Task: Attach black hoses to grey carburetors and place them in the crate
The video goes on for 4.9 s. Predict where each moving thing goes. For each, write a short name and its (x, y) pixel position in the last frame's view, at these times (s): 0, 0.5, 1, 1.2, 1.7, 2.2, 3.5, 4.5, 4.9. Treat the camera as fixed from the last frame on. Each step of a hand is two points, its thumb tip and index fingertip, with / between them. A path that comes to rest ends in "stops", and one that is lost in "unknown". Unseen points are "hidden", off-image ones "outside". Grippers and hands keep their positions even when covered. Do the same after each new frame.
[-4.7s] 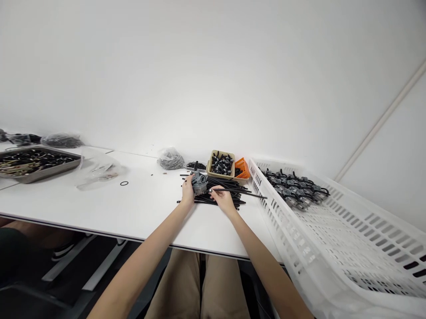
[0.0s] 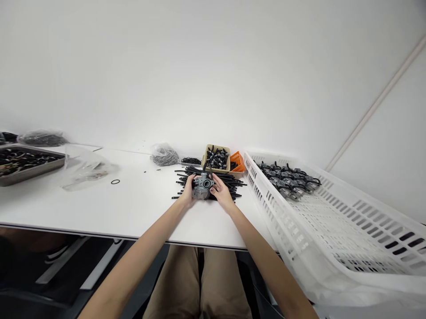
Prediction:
right hand: (209, 188)/(211, 173) (211, 196)/(207, 179) (211, 190)/(209, 178) (212, 185)/(211, 178) (213, 184)/(210, 180) (211, 186)/(210, 187) (207, 193)/(207, 189) (208, 192)/(211, 186) (206, 190)/(210, 175)

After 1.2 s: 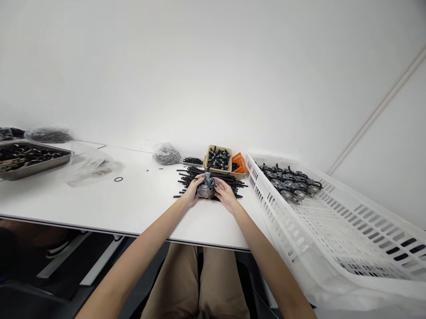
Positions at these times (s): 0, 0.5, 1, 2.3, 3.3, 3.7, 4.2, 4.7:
left hand: (205, 177)/(206, 176) (202, 176)/(201, 172) (202, 176)/(198, 172) (203, 177)/(199, 174) (203, 178)/(201, 175) (204, 179)/(202, 175) stops
right hand: (214, 185)/(213, 179) (214, 184)/(212, 180) (213, 186)/(212, 187) (208, 193)/(209, 189) (209, 192)/(212, 186) (208, 190)/(212, 175) stops

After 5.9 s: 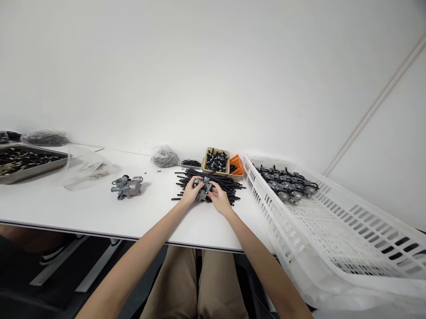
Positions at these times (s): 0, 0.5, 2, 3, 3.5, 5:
grey carburetor: (203, 188) (203, 189) (204, 193) (224, 183) outside (310, 183)
long black hose: hidden hidden (205, 200) (225, 183) outside hidden
left hand: (204, 182)/(203, 180) (201, 181)/(202, 181) (201, 181)/(207, 186) (210, 188)/(213, 183) (215, 197)/(216, 193) (219, 209)/(221, 209)
right hand: (208, 192)/(208, 182) (207, 192)/(207, 182) (215, 185)/(211, 183) (223, 188)/(234, 179) (411, 161)/outside (312, 175)/(322, 173)

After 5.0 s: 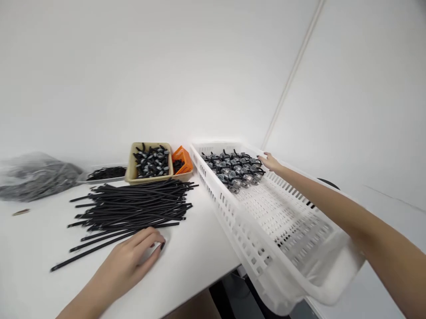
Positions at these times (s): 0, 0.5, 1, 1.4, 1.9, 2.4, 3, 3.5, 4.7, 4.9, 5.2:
grey carburetor: outside outside outside outside outside outside outside (131, 260) (149, 244) (149, 245) (146, 243)
short black and silver cap fitting: hidden hidden (150, 166) (162, 188) (163, 210) (165, 212) (167, 210) (169, 204) (153, 216) (152, 218) (148, 219)
left hand: (157, 248)/(163, 244) (142, 239)/(149, 236) (137, 238)/(145, 236) (136, 238)/(143, 235) (80, 265)/(90, 257) outside outside (140, 247)/(127, 257) (147, 224)/(155, 220) (147, 224)/(154, 223) (146, 220)/(155, 225)
right hand: (257, 157)/(263, 152) (181, 173)/(180, 170) (141, 166)/(146, 163) (169, 181)/(165, 181) (162, 205)/(163, 208) (158, 217)/(160, 216) (162, 217)/(161, 220) (164, 207)/(164, 208) (155, 222)/(152, 211) (154, 226)/(149, 215) (150, 229)/(145, 219)

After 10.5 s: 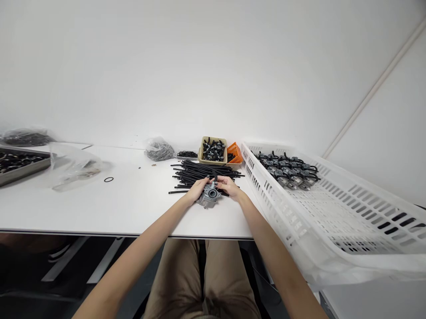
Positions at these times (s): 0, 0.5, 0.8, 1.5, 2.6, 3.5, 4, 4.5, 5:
long black hose: hidden hidden hidden hidden (223, 177) (238, 166) (233, 169) (225, 172) (227, 171)
left hand: (210, 177)/(212, 185) (210, 177)/(212, 185) (210, 177)/(213, 185) (211, 177)/(212, 186) (211, 180)/(213, 186) (217, 190)/(216, 188) stops
right hand: (214, 184)/(210, 182) (215, 180)/(215, 178) (216, 181)/(215, 180) (216, 184)/(213, 182) (224, 177)/(224, 171) (242, 163)/(237, 162) (242, 162)/(235, 164) (227, 169)/(223, 167) (221, 172)/(219, 173)

